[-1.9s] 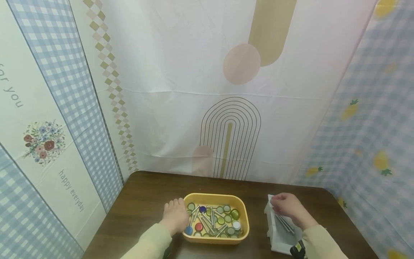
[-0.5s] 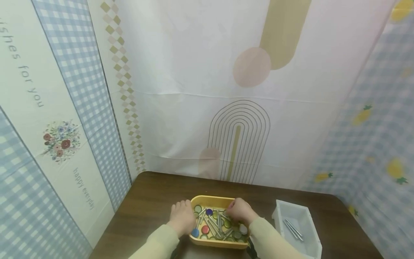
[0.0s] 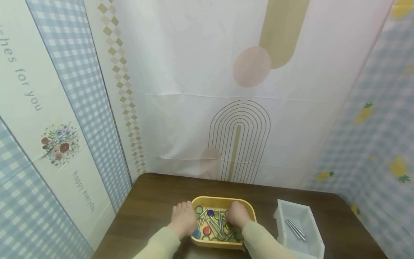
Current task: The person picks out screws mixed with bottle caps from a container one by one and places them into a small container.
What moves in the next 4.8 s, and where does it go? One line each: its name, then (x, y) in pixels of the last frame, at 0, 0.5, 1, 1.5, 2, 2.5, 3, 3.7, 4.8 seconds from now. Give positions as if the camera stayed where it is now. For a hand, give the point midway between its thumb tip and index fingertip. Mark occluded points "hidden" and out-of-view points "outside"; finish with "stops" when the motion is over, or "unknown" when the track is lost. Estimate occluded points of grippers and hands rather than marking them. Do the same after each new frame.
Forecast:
silver screw: (226, 217) (226, 217) (226, 217) (227, 218) (227, 217) (226, 215) (227, 210) (235, 211) (277, 206)
right hand: (233, 217) (233, 218) (233, 218) (232, 218) (233, 218) (232, 216) (234, 215) (238, 215) (276, 207)

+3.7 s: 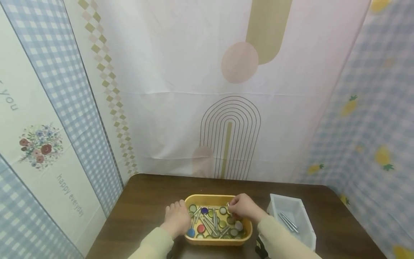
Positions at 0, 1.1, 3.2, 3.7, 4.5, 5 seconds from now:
silver screw: (228, 207) (269, 200) (283, 218) (287, 222) stops
right hand: (231, 211) (269, 200) (287, 225) (286, 206) (234, 205) (225, 216)

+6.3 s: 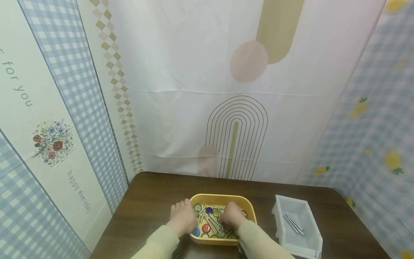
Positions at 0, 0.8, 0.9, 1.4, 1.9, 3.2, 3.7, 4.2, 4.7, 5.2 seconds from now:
silver screw: (221, 219) (231, 209) (233, 207) (249, 203) (267, 201) (286, 217) (285, 222) (286, 223) (287, 224) (288, 228)
right hand: (224, 220) (233, 211) (235, 208) (248, 202) (268, 200) (287, 217) (287, 222) (289, 223) (291, 223) (293, 219)

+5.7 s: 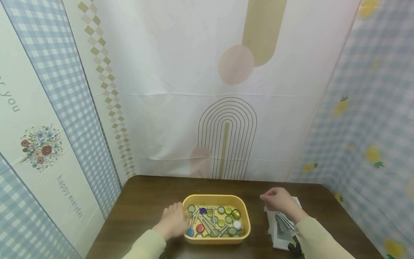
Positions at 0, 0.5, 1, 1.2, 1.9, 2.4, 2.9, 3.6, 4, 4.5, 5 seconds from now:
silver screw: (213, 217) (213, 217) (213, 217) (213, 217) (213, 217) (214, 217) (215, 217) (229, 211) (230, 210) (236, 207) (245, 205)
right hand: (265, 198) (233, 205) (219, 208) (218, 209) (215, 214) (217, 215) (217, 215) (230, 208) (231, 210) (236, 206) (245, 204)

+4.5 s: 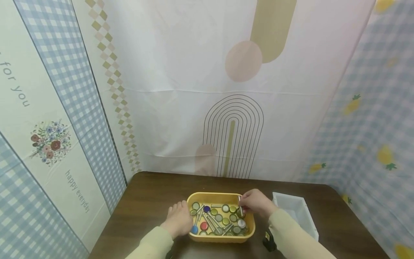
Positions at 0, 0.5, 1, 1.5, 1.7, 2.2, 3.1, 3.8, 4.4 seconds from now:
silver screw: (241, 206) (250, 204) (261, 202) (275, 205) (281, 207) (286, 212) (286, 222) stops
right hand: (241, 204) (250, 202) (261, 201) (274, 203) (281, 203) (288, 212) (288, 220) stops

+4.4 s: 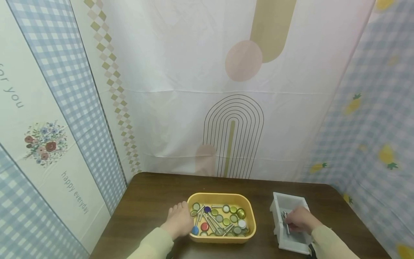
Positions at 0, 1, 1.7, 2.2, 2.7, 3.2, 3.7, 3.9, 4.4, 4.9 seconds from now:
right hand: (289, 222) (278, 204) (242, 198) (222, 203) (218, 206) (220, 211) (225, 210) stops

